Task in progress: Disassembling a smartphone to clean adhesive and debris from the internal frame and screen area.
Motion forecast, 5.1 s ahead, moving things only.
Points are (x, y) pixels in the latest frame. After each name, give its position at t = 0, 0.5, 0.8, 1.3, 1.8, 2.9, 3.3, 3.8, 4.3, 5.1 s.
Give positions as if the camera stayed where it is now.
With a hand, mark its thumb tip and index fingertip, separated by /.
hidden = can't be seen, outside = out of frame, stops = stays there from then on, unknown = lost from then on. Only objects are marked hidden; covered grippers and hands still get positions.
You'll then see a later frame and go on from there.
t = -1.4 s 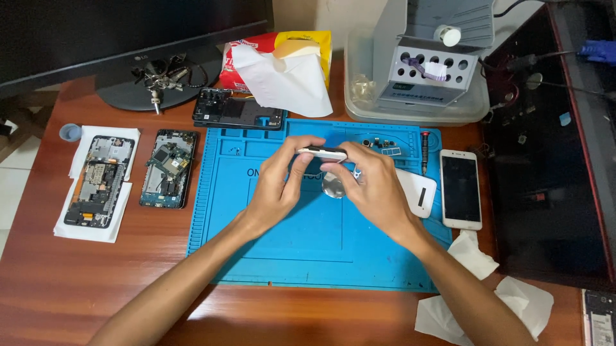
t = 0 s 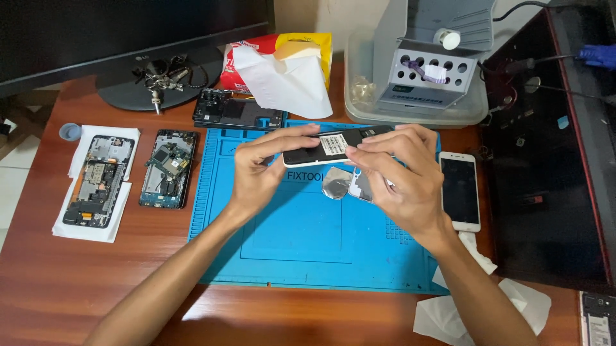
white smartphone with black inner frame: (337, 145) (330, 157) (333, 157) (332, 154) (343, 153) (327, 158) (326, 148) (328, 155) (313, 171) (311, 164)
left hand: (304, 145)/(318, 142) (325, 162)/(331, 149) (319, 159)/(323, 153) (320, 158)/(316, 135) (319, 161)/(322, 160) (317, 160)/(328, 149) (312, 154)/(319, 139) (318, 157)/(322, 144) (323, 168)/(329, 138) (335, 179)/(327, 136)
right hand: (355, 151)/(349, 154) (343, 157)/(338, 157) (339, 159)/(336, 145) (340, 157)/(336, 159) (339, 160)/(329, 163) (332, 162)/(324, 151) (341, 154)/(343, 144) (332, 158)/(331, 153) (345, 152)/(333, 132) (335, 161)/(328, 131)

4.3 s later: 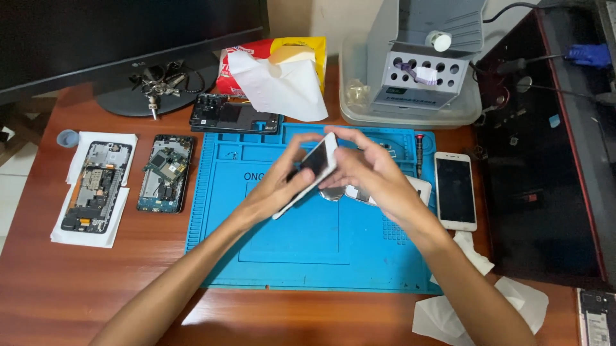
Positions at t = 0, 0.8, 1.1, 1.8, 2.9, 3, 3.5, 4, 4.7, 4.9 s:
white smartphone with black inner frame: (308, 173) (307, 166) (300, 165) (300, 170) (319, 154) (313, 164) (326, 154) (330, 158) stops
left hand: (318, 170)/(324, 141) (331, 181)/(322, 138) (329, 181)/(313, 142) (326, 191)/(315, 148) (311, 158)/(320, 149) (307, 151)/(317, 149) (310, 158)/(322, 149) (315, 167)/(321, 158) (318, 171)/(324, 162) (304, 202)/(321, 119)
right hand: (339, 154)/(328, 134) (330, 162)/(323, 133) (324, 177)/(314, 146) (313, 180)/(307, 158) (331, 157)/(331, 149) (322, 170)/(317, 157) (333, 161)/(324, 166) (337, 165)/(345, 153) (341, 167)/(339, 171) (335, 174)/(332, 184)

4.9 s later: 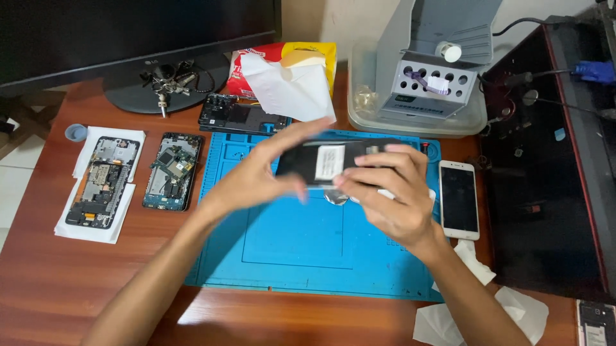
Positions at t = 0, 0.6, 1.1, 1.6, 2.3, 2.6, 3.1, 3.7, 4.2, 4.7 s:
white smartphone with black inner frame: (337, 163) (321, 149) (328, 150) (328, 142) (324, 134) (329, 134) (333, 137) (318, 142) (309, 157) (292, 166)
left hand: (314, 204)/(332, 123) (321, 160)/(316, 115) (321, 164)/(319, 139) (332, 178)/(335, 159) (328, 182)/(329, 167) (335, 190)/(338, 167) (346, 195)/(343, 168) (310, 142)/(318, 124) (271, 121)/(303, 100) (269, 128)/(297, 124)
right hand: (343, 178)/(341, 188) (341, 163)/(341, 144) (350, 162)/(348, 156) (348, 159)/(347, 150) (346, 155)/(339, 147) (348, 150)/(339, 145) (345, 153)/(332, 148) (343, 160)/(333, 152) (337, 165)/(319, 161) (300, 218)/(295, 183)

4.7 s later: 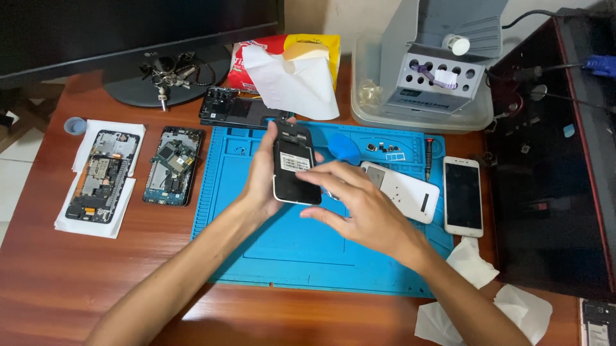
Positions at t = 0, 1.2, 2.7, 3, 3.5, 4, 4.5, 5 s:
white smartphone with black inner frame: (295, 161) (294, 171) (297, 161) (308, 159) (314, 164) (317, 169) (324, 177) (317, 174)
left hand: (271, 123)/(300, 119) (282, 139)/(311, 145) (285, 126)/(294, 115) (304, 129)/(301, 105) (325, 145)/(319, 111) (329, 151)/(323, 117) (334, 200)/(333, 119) (342, 197)/(329, 112)
right hand: (303, 214)/(297, 179) (321, 207)/(305, 193) (307, 212)/(302, 192) (322, 191)/(313, 166) (325, 180)/(322, 160) (329, 181)/(325, 163) (334, 188)/(329, 166) (324, 189)/(325, 168)

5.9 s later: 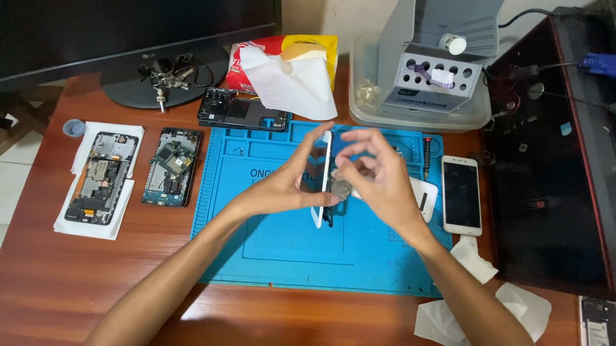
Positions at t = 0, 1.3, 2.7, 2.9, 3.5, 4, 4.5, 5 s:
white smartphone with black inner frame: (322, 178) (333, 183) (328, 175) (329, 175) (328, 172) (326, 172) stops
left hand: (347, 209)/(342, 120) (345, 212)/(345, 135) (331, 205)/(334, 119) (332, 198)/(334, 116) (333, 197)/(318, 118) (330, 190)/(315, 120) (328, 187)/(315, 121) (313, 173)/(321, 131)
right hand: (338, 163)/(342, 137) (353, 176)/(355, 145) (320, 179)/(338, 142) (317, 179)/(341, 144) (318, 177)/(328, 139) (315, 171)/(324, 148) (323, 172)/(325, 147) (334, 160)/(329, 148)

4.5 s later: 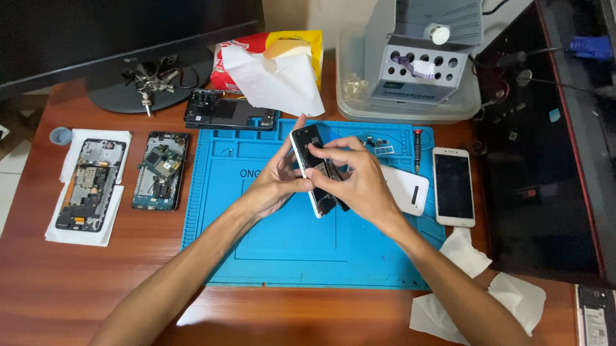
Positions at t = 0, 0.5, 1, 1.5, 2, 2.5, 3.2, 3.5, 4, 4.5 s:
white smartphone with black inner frame: (315, 170) (312, 171) (309, 179) (306, 181) (307, 180) (292, 176) (287, 184) (287, 185) (289, 184) (304, 172)
left hand: (316, 185)/(301, 118) (301, 171)/(309, 127) (299, 174)/(322, 144) (299, 173)/(322, 147) (299, 172)/(320, 132) (275, 169)/(309, 141) (264, 172)/(314, 137) (268, 170)/(314, 136) (267, 178)/(314, 137) (303, 176)/(311, 126)
right hand: (310, 170)/(311, 144) (321, 157)/(315, 145) (320, 161)/(319, 155) (320, 163)/(319, 162) (332, 153)/(325, 147) (343, 150)/(326, 133) (336, 155)/(320, 145) (334, 156)/(318, 148) (336, 154)/(321, 147) (316, 168)/(324, 131)

